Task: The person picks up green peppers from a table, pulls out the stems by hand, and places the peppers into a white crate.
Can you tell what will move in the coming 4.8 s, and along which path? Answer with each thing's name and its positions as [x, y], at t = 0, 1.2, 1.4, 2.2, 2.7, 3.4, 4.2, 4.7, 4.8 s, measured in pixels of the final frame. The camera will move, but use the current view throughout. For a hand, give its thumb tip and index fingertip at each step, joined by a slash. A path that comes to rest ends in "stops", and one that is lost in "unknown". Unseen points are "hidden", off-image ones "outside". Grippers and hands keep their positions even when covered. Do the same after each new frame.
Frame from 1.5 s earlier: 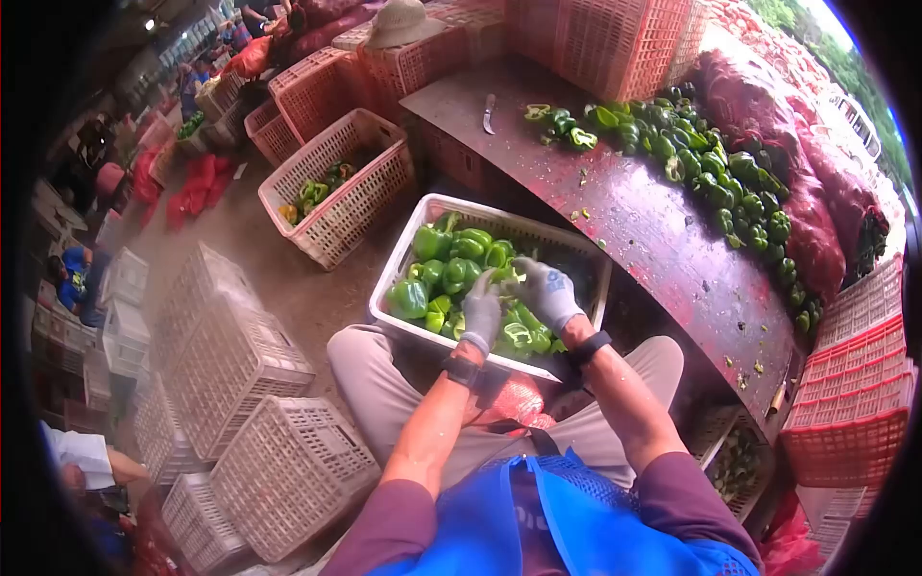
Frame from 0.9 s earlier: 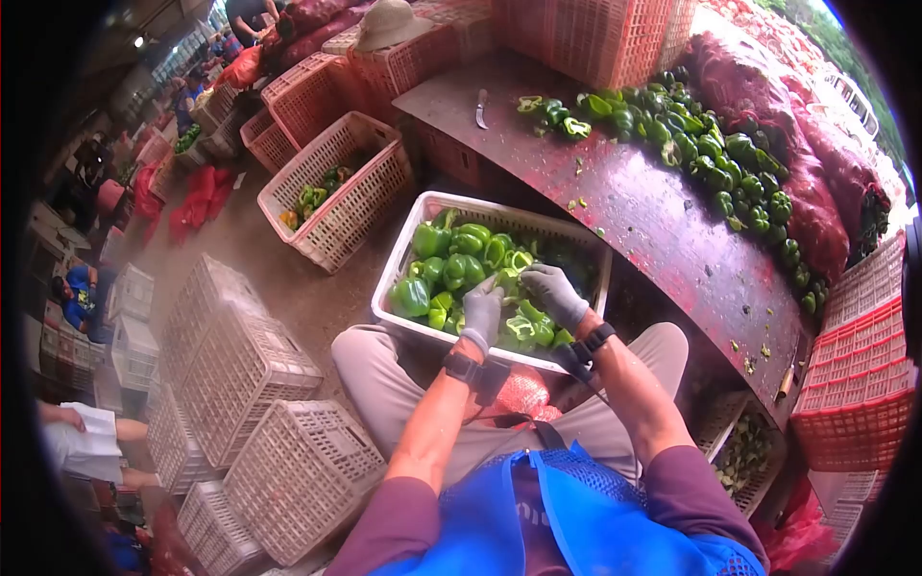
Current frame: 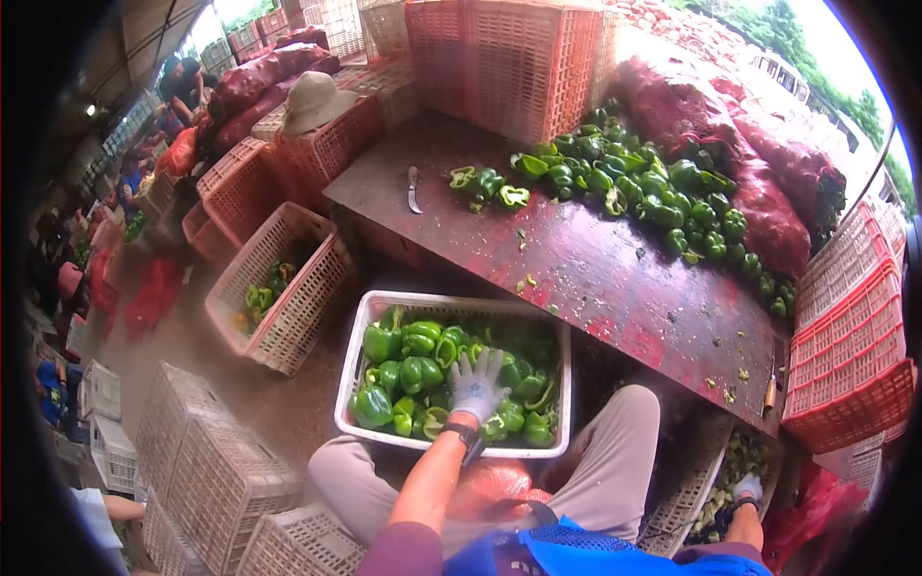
small green pepper half: [513, 196] [520, 257] [471, 331] hidden hidden hidden hidden hidden hidden
open green pepper half: [462, 179] [462, 179] [462, 179] [462, 179] [462, 179] [465, 174] [470, 205] [452, 338] [445, 349]
split green bell pepper: [487, 186] [487, 186] [487, 186] [487, 186] [487, 186] [478, 199] [582, 227] stops
left hand: [506, 390]/[499, 352] [510, 375]/[486, 336] [477, 333]/[470, 329] [458, 388]/[429, 362] [428, 367]/[406, 341] [429, 360]/[410, 332] [429, 359]/[410, 334] [427, 352]/[404, 332] [421, 342]/[400, 326]
right hand: [740, 483]/[750, 476] [526, 270]/[524, 256] [481, 346]/[482, 334] [550, 391]/[552, 384] [718, 415]/[731, 400] [469, 188]/[469, 179] [468, 219]/[467, 208] [460, 342]/[449, 336] [458, 331]/[447, 314]

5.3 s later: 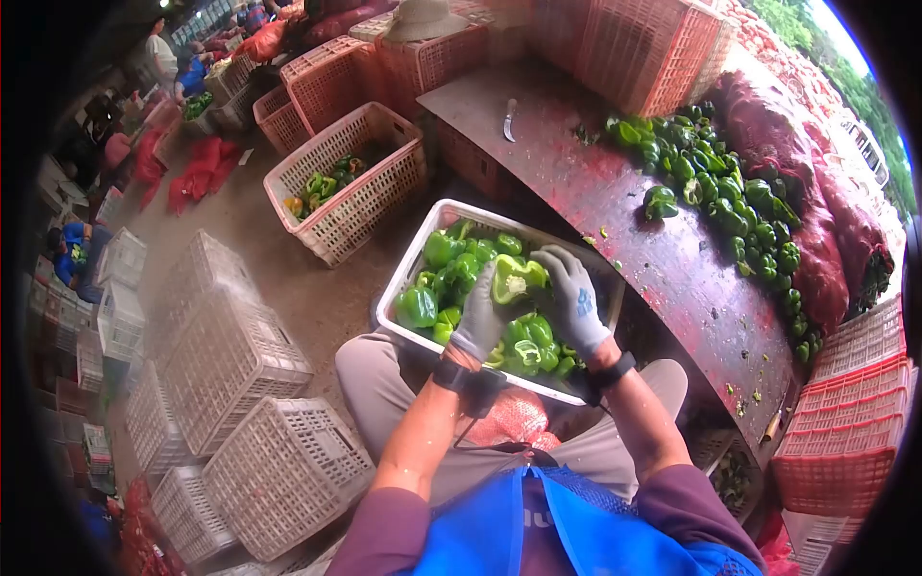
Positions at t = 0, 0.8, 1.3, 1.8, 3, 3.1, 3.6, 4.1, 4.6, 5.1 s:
open green pepper half: [516, 278] [533, 312] [521, 309] hidden hidden hidden hidden hidden hidden hidden
split green bell pepper: [660, 203] [660, 203] [660, 203] [660, 203] [552, 283] [536, 298] [532, 309] [535, 346] hidden hidden
green pepper half with white core: hidden hidden hidden hidden hidden [568, 293] [653, 265] [670, 264] stops
left hand: [487, 264]/[517, 263] [524, 301]/[532, 300] [507, 287]/[513, 285] [506, 308]/[496, 286] [552, 276]/[549, 262] [529, 283]/[542, 274] [517, 284]/[541, 287] [537, 324]/[545, 325] [562, 345]/[547, 316] [552, 377]/[571, 362]
right hand: [536, 289]/[537, 258] [524, 348]/[529, 335] [523, 320]/[523, 327] [719, 364]/[727, 360] [569, 297]/[572, 258] [579, 299]/[574, 267] [654, 250]/[664, 224] [542, 366]/[544, 357] [659, 325]/[656, 330] [717, 489]/[727, 494]

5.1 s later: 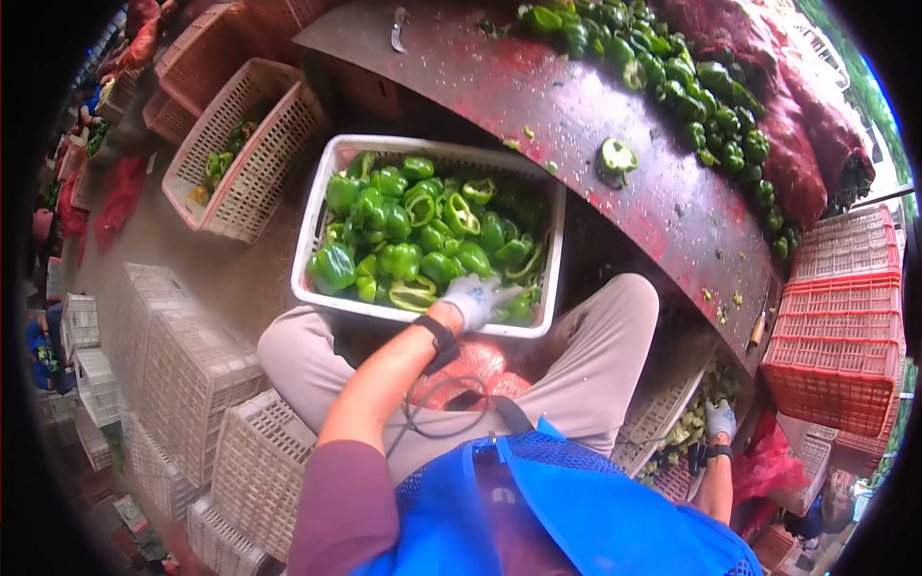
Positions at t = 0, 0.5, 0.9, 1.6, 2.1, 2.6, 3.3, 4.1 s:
green pepper half with white core: [617, 158] [617, 158] [617, 158] [504, 240] [477, 233] hidden hidden hidden
left hand: [497, 312]/[517, 290] [487, 305]/[521, 294] [491, 301]/[494, 301] [488, 220]/[507, 227] [486, 236]/[473, 218] [465, 264]/[460, 225] [484, 282]/[468, 234] [479, 283]/[468, 233]
right hand: [707, 404]/[718, 407] [694, 424]/[712, 419] [657, 199]/[646, 171] [517, 268]/[509, 248] [492, 223]/[490, 214] [736, 325]/[738, 321] [693, 119]/[703, 105] [669, 108]/[672, 102]

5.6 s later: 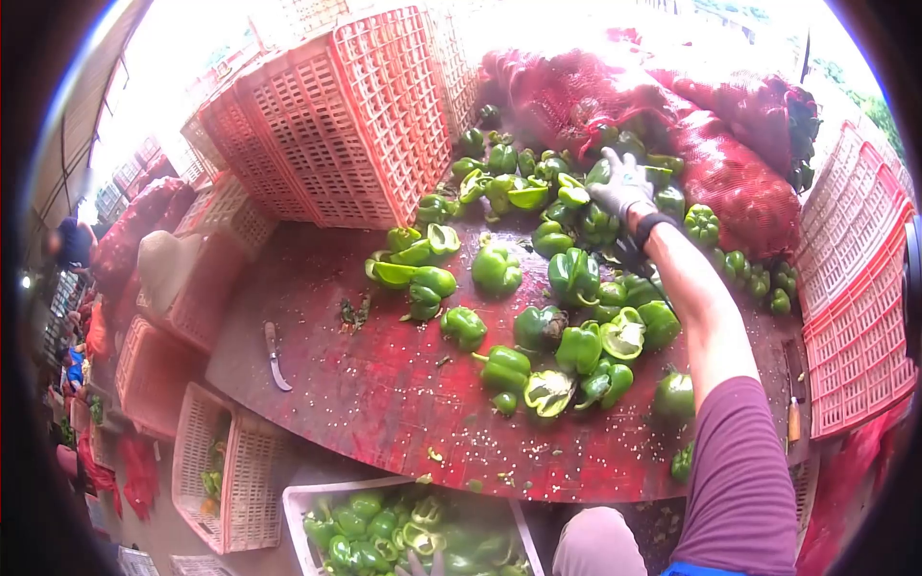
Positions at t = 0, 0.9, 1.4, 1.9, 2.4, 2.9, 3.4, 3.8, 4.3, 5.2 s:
light green cut pepper: hidden hidden [605, 272] [493, 499] outside hidden hidden hidden hidden hidden
large green pepper with pale core: hidden hidden hidden hidden hidden hidden hidden [603, 247] [604, 256] outside
large green bell pepper: [605, 176] [609, 259] hidden hidden hidden hidden hidden hidden hidden hidden
left hand: outside/[437, 551] outside/[436, 551] outside/[435, 552] outside/[413, 556] outside outside/[364, 571] outside/[364, 568] outside/[365, 567] outside/[365, 566] outside
right hand: [591, 188]/[608, 153] [611, 281]/[610, 261] [603, 240]/[613, 243] [514, 497]/[487, 489] outside outside [635, 320]/[642, 298] [605, 255]/[616, 233] [627, 277]/[634, 237] outside

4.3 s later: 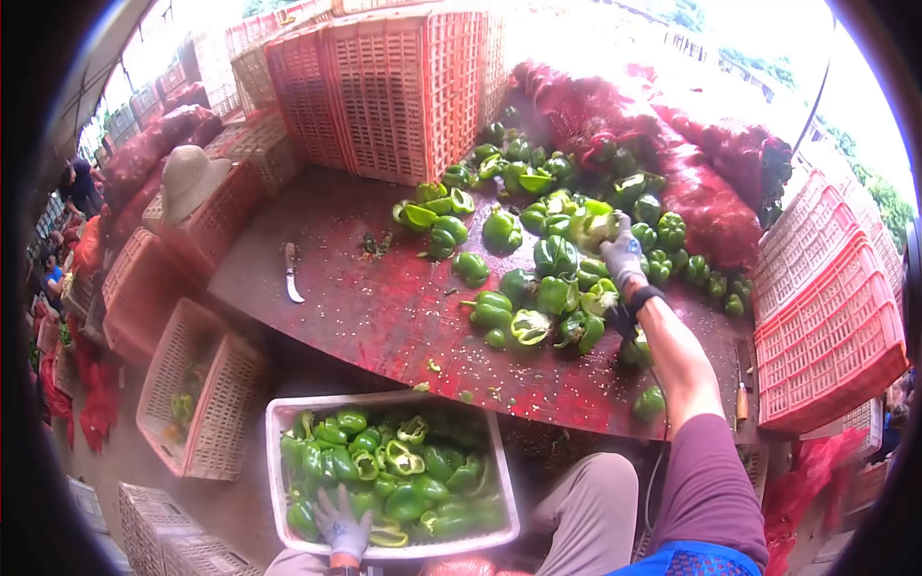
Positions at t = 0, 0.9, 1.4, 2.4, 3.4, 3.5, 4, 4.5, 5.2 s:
large green pepper with pale core: [592, 226] [358, 518] [371, 531] [375, 506] hidden hidden hidden hidden hidden
whole green bell pepper: [634, 350] [634, 350] [634, 350] [634, 350] [634, 350] [634, 350] [634, 350] [634, 342] [425, 484]
left hand: [371, 516]/[340, 487] [348, 505]/[329, 485] [341, 523]/[342, 505] [361, 503]/[359, 487] [425, 439]/[419, 422] [465, 449]/[455, 429] [462, 453]/[451, 430] [491, 475]/[481, 456] [439, 512]/[424, 486]
right hand: [607, 243]/[616, 217] [372, 526]/[356, 506] [382, 507]/[385, 488] [382, 518]/[381, 490] [714, 464]/[730, 438] [711, 476]/[725, 456] [718, 486]/[735, 466] [636, 361]/[635, 325] [433, 502]/[433, 473]

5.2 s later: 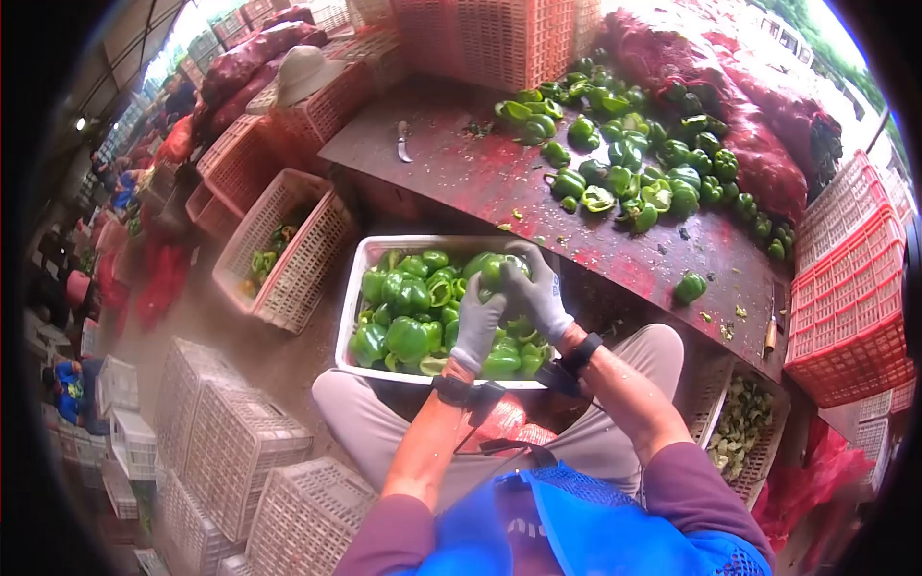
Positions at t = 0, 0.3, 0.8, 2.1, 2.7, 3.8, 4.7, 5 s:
whole green bell pepper: [498, 274] [483, 289] [445, 308] [373, 330] [401, 313] hidden hidden hidden
cut green bell pepper: [622, 181] [622, 181] [622, 181] [622, 181] [622, 181] [622, 181] [595, 172] [593, 170]
left hand: [506, 295]/[497, 275] [488, 312]/[488, 296] [443, 316]/[457, 303] [371, 328]/[364, 318] [396, 315]/[387, 304] [310, 281]/[308, 265] [493, 363]/[494, 356] [486, 360]/[486, 351]
right hand: [506, 270]/[510, 254] [501, 265]/[489, 264] [513, 272]/[496, 266] [385, 346]/[380, 324] [405, 315]/[412, 303] [758, 386]/[769, 381] [593, 170]/[590, 149] [594, 173]/[590, 155]

